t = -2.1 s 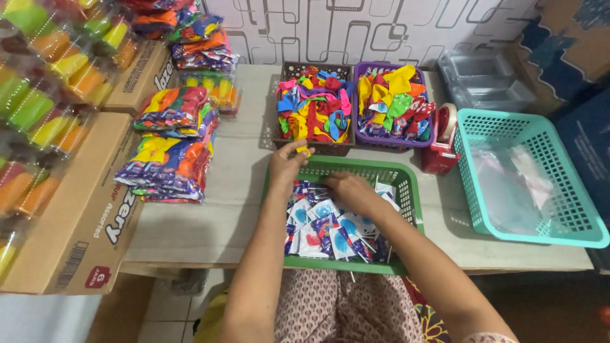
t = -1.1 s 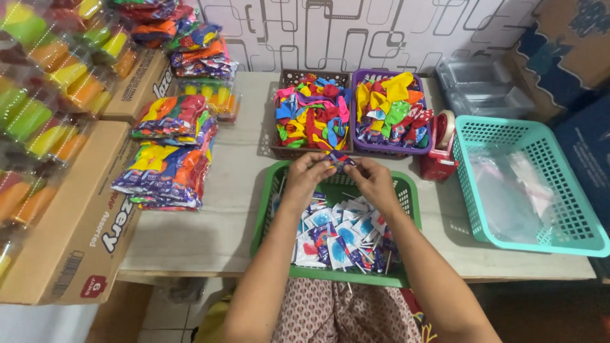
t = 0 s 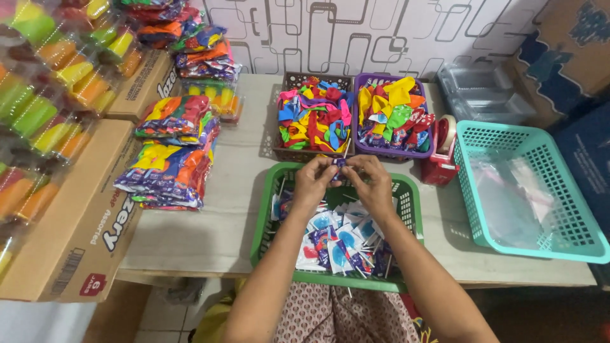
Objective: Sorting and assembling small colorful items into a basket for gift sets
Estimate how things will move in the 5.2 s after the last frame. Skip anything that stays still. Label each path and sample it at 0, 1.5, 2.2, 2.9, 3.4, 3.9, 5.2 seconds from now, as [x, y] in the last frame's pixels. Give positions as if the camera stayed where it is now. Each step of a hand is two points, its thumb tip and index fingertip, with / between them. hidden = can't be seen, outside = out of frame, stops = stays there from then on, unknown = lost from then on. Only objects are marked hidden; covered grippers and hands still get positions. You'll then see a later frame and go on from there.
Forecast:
yellow polka-dot balloon: hidden [319, 143] [330, 143] [335, 147] [336, 150] [347, 145] [361, 144]
purple-wrapped lollipop: [338, 169] [340, 180] [342, 180] [345, 177] [345, 177] [347, 173] [353, 173]
left hand: [336, 167]/[336, 162] [318, 146]/[313, 132] [336, 152]/[324, 130] [342, 161]/[334, 130] [347, 163]/[337, 130] [345, 165]/[342, 160] [352, 169]/[348, 154]
right hand: [343, 169]/[347, 163] [341, 176]/[340, 173] [341, 175]/[341, 170] [345, 173]/[348, 159] [344, 173]/[345, 161] [353, 166]/[355, 159] [359, 157]/[358, 162]

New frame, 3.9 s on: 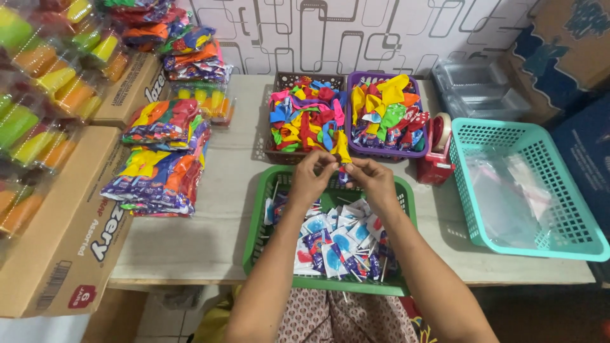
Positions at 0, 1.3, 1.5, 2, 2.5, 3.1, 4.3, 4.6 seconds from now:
yellow polka-dot balloon: [341, 147] [356, 145] [345, 143] [346, 147] [340, 150] [330, 157] [394, 96] [394, 96]
purple-wrapped lollipop: [342, 174] [348, 175] [343, 173] [336, 175] [332, 180] [328, 186] hidden hidden
left hand: [340, 167]/[336, 162] [347, 170]/[342, 156] [339, 171]/[337, 160] [334, 168]/[334, 159] [338, 152]/[325, 137] [321, 143]/[328, 144] [308, 122]/[311, 106] [306, 117]/[304, 112]
right hand: [347, 167]/[350, 160] [354, 159]/[352, 163] [353, 164]/[354, 160] [346, 169]/[348, 171] [339, 177]/[341, 170] [333, 186]/[335, 176] [343, 111]/[337, 103] [315, 103]/[314, 96]

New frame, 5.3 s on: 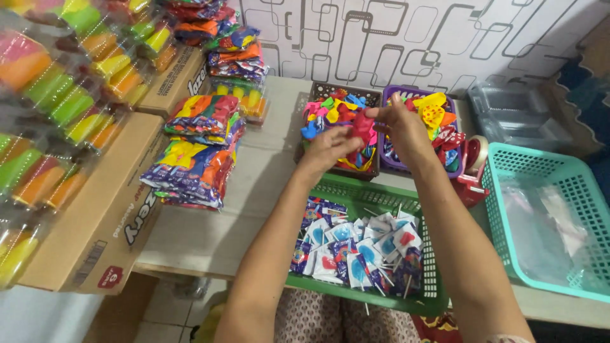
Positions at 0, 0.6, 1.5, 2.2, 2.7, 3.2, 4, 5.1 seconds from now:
large red balloon: [362, 126] [344, 163] [350, 159] [346, 155] [330, 166] [344, 155] [350, 155] [351, 157]
purple-wrapped lollipop: hidden hidden hidden hidden [346, 165] [353, 172] [357, 178] [356, 190]
left hand: [362, 141]/[358, 131] [337, 168]/[331, 164] [343, 172]/[341, 169] [345, 161]/[347, 160] [338, 164]/[339, 162] [350, 173]/[353, 170] [352, 180]/[355, 173] [358, 170]/[351, 147]
right hand: [401, 95]/[370, 112] [377, 193]/[383, 182] [374, 186]/[376, 178] [373, 169]/[377, 167] [357, 181]/[361, 172] [358, 176]/[358, 168] [358, 183]/[358, 178] [360, 188]/[359, 192]

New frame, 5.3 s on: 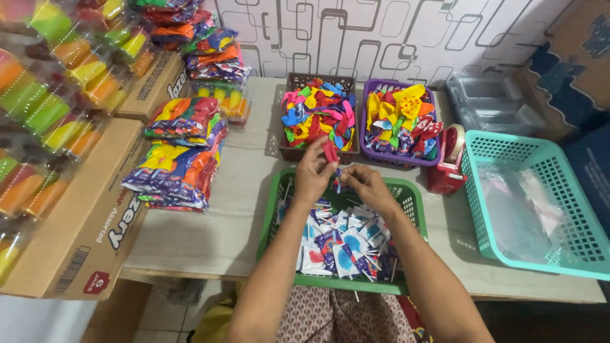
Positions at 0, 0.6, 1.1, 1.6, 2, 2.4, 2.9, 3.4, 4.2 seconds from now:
large red balloon: [331, 152] [334, 155] [332, 156] [340, 138] [335, 138] [341, 137] [347, 134] [354, 133] [349, 135]
purple-wrapped lollipop: [338, 180] [341, 181] [341, 181] [347, 172] [350, 173] [351, 175] [355, 171] [350, 171] [341, 173]
left hand: [338, 166]/[327, 137] [343, 171]/[331, 138] [341, 168]/[326, 137] [334, 162]/[324, 141] [346, 166]/[346, 163] [346, 162]/[348, 163] [348, 165]/[349, 166] [351, 171]/[346, 160] [339, 166]/[336, 161]
right hand: [342, 178]/[341, 181] [342, 177]/[342, 176] [343, 177]/[344, 167] [351, 167]/[355, 159] [355, 166]/[355, 163] [356, 167]/[356, 165] [360, 160]/[360, 159] [358, 162]/[360, 157] [346, 172]/[353, 166]

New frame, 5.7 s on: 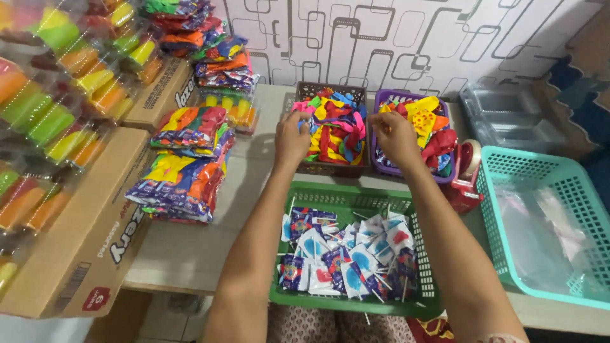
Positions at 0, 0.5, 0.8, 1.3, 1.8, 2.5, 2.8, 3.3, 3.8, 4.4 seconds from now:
small red balloon: hidden hidden hidden hidden hidden hidden hidden [323, 76] [302, 98] [291, 114]
bunch of multicolored balloons: [331, 127] [324, 114] [322, 115] [327, 125] [325, 124] [322, 124] [328, 122] [324, 118] [321, 124] [321, 126]
left hand: [304, 127]/[310, 119] [325, 135]/[323, 130] [317, 128]/[321, 125] [316, 102]/[312, 86] [314, 100]/[318, 92] [317, 144]/[326, 131] [312, 130]/[318, 114] [319, 73]/[319, 73] [300, 95]/[302, 91] [288, 118]/[292, 106]
right hand: [376, 129]/[369, 122] [342, 134]/[331, 128] [342, 131]/[331, 124] [338, 91]/[332, 88] [333, 102]/[328, 91] [349, 135]/[339, 119] [361, 137]/[350, 111] [345, 97]/[342, 86] [364, 120]/[358, 112] [318, 159]/[314, 154]

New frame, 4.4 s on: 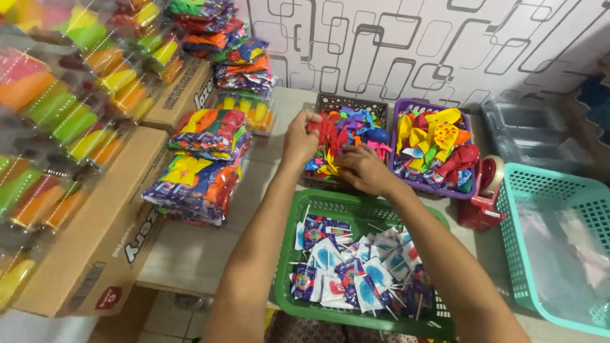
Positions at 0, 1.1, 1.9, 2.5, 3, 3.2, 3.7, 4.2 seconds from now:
small red balloon: [317, 129] [341, 173] [349, 200] [348, 188] [349, 187] [356, 191] [351, 189] hidden
blue lollipop in white and purple wrapper: hidden hidden hidden hidden hidden [374, 208] [364, 193] [367, 191]
left hand: [315, 132]/[319, 121] [340, 177]/[344, 162] [350, 209]/[355, 190] [348, 193]/[356, 183] [347, 196]/[351, 180] [361, 196]/[360, 182] [363, 192]/[356, 184] [370, 198]/[368, 190]
right hand: [341, 174]/[337, 168] [382, 149]/[374, 143] [390, 223]/[389, 205] [385, 211]/[392, 200] [376, 216]/[379, 212] [387, 190]/[384, 191] [375, 193]/[377, 188] [377, 191]/[371, 189]

